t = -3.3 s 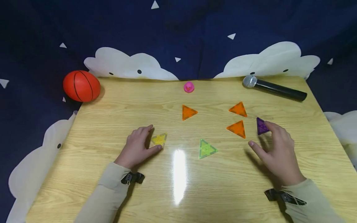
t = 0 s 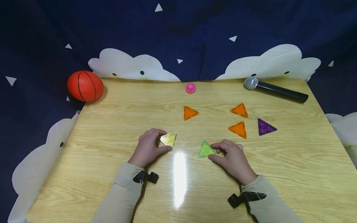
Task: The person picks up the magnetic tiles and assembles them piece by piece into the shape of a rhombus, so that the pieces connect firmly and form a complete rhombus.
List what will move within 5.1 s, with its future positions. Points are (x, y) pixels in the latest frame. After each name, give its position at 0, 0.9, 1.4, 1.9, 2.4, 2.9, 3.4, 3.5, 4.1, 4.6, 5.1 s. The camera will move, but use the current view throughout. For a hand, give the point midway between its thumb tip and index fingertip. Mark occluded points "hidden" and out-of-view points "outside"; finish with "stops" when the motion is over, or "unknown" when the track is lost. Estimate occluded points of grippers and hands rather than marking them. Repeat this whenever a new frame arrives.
yellow triangular magnetic tile: (169, 139) (176, 142) (179, 142) (182, 143) (186, 143) (189, 144) (194, 146) (194, 146) (195, 143) (192, 141) (190, 141)
green triangular magnetic tile: (205, 150) (205, 150) (205, 150) (205, 150) (205, 150) (205, 150) (204, 150) (204, 150) (204, 150) (199, 148) (196, 150)
left hand: (170, 141) (176, 143) (180, 143) (183, 144) (187, 145) (191, 144) (195, 145) (196, 145) (193, 140) (192, 141) (189, 144)
right hand: (211, 152) (211, 152) (211, 152) (211, 151) (211, 152) (211, 152) (211, 152) (211, 152) (210, 152) (205, 151) (203, 150)

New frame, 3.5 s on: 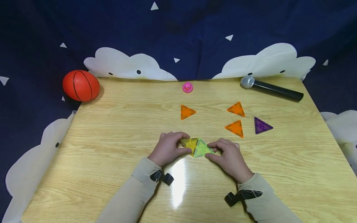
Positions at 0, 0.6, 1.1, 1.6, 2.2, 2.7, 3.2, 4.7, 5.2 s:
yellow triangular magnetic tile: (191, 145) (192, 142) (189, 140) (187, 140) (185, 141) stops
green triangular magnetic tile: (201, 149) (201, 149) (196, 147) (193, 149) stops
orange triangular magnetic tile: (187, 112) (187, 112) (187, 112) (187, 112) (187, 112) (187, 112) (187, 113) (198, 125) (200, 130)
left hand: (193, 144) (190, 139) (189, 140) (186, 143) (184, 143) stops
right hand: (208, 151) (208, 151) (202, 150) (200, 149) (196, 132) (191, 117) (189, 111) (202, 124) (205, 129)

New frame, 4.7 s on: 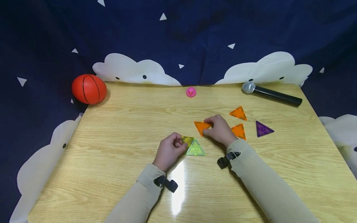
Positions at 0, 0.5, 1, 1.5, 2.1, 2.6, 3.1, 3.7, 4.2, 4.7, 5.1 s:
orange triangular magnetic tile: (201, 128) (204, 132) (206, 136) (206, 137) (207, 138) (206, 136) (206, 139) (205, 140) (204, 140) stops
right hand: (206, 126) (209, 131) (210, 136) (207, 139) (208, 138) (210, 142) (210, 146) (208, 147) (208, 148) (207, 148) (205, 149)

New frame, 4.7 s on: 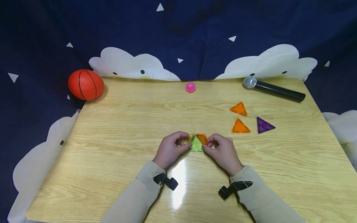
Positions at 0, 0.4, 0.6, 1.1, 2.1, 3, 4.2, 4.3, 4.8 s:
yellow triangular magnetic tile: (191, 139) (191, 139) (192, 139) (192, 141) (192, 146) (178, 136) (161, 125) (160, 123) (152, 117)
green triangular magnetic tile: (196, 145) (196, 145) (196, 145) (196, 146) (197, 150) (184, 139) (167, 127) (166, 125) (158, 120)
orange triangular magnetic tile: (202, 138) (201, 138) (200, 138) (199, 139) (198, 142) (184, 131) (166, 120) (164, 118) (157, 112)
left hand: (192, 141) (193, 141) (194, 142) (195, 142) (196, 144) (182, 135) (164, 124) (163, 123) (155, 116)
right hand: (206, 146) (205, 146) (204, 146) (203, 147) (203, 144) (217, 137) (262, 127) (264, 126) (268, 124)

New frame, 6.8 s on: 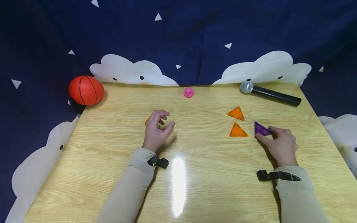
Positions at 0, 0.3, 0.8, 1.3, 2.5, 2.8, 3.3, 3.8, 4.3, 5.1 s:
orange triangular magnetic tile: (238, 131) (238, 131) (238, 131) (238, 131) (237, 131) (236, 133) (231, 138) (222, 145) (214, 150) (209, 153)
left hand: (173, 119) (186, 120) (205, 124) (222, 128) (242, 129) (239, 132) (235, 136) (226, 142) (217, 148) (211, 151)
right hand: (265, 131) (264, 131) (264, 132) (264, 132) (265, 131) (264, 132) (264, 132) (263, 134) (261, 134) (265, 138)

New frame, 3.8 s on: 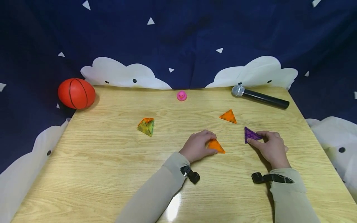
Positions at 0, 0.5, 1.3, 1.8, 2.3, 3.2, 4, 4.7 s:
orange triangular magnetic tile: (215, 147) (207, 152) (203, 155) (202, 155) (202, 155) hidden (203, 155) (204, 155)
purple triangular magnetic tile: (251, 136) (250, 136) (251, 138) (246, 137) (238, 138) (224, 143) (216, 146) (212, 147)
left hand: (219, 145) (209, 150) (204, 153) stops
right hand: (254, 136) (252, 136) (256, 140) (252, 137) (244, 138) (228, 148) (219, 151) (216, 154)

